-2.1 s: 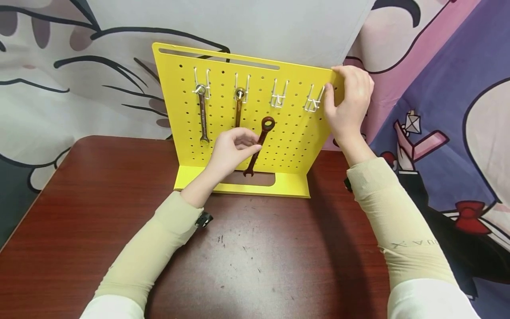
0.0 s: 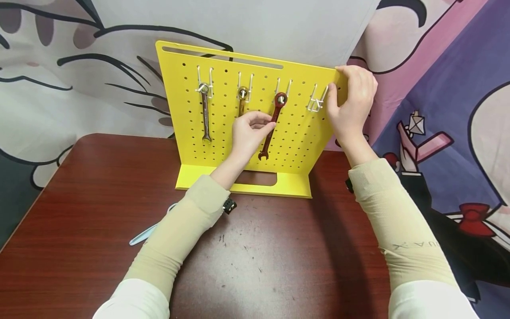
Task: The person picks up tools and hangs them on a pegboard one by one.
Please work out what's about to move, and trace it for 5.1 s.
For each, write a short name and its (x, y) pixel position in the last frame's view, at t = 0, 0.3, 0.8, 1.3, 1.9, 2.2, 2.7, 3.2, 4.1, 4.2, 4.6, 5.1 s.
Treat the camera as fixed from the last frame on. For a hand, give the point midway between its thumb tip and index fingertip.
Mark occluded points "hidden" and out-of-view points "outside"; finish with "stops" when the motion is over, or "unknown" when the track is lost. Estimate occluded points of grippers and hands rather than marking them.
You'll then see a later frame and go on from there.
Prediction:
light blue scissors: (149, 232) (149, 232) (149, 232) (149, 232) (149, 232) (149, 232) (149, 232) (149, 232) (168, 222) stops
left hand: (273, 120) (271, 119) (263, 128) (253, 150) (240, 177) (222, 188) (190, 199) (168, 213) (159, 225) stops

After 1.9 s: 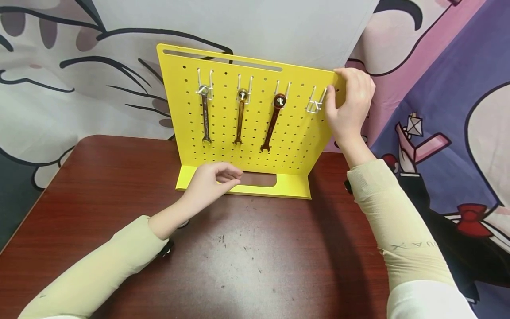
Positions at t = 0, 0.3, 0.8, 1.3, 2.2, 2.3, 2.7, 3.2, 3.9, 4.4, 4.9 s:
light blue scissors: (183, 224) (183, 224) (183, 224) (183, 224) (173, 219) (172, 219) (172, 219) (173, 220) (177, 218) (193, 209) (215, 195)
left hand: (239, 178) (222, 189) (190, 200) (168, 214) (159, 226) (159, 227) (159, 228) (159, 230) (166, 228) (184, 218) (207, 203)

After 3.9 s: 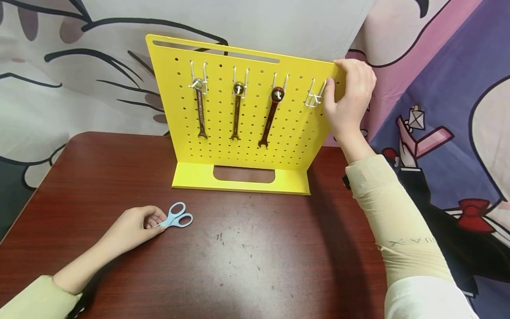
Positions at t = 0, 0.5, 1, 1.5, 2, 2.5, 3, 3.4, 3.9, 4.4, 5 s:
light blue scissors: (168, 222) (185, 213) (208, 199) (230, 180) (253, 164) (275, 144) (291, 121) (295, 117) (295, 117) (298, 114) (306, 114)
left hand: (162, 227) (180, 217) (204, 201) (226, 183) (250, 167) (274, 145) (289, 123) (294, 118) stops

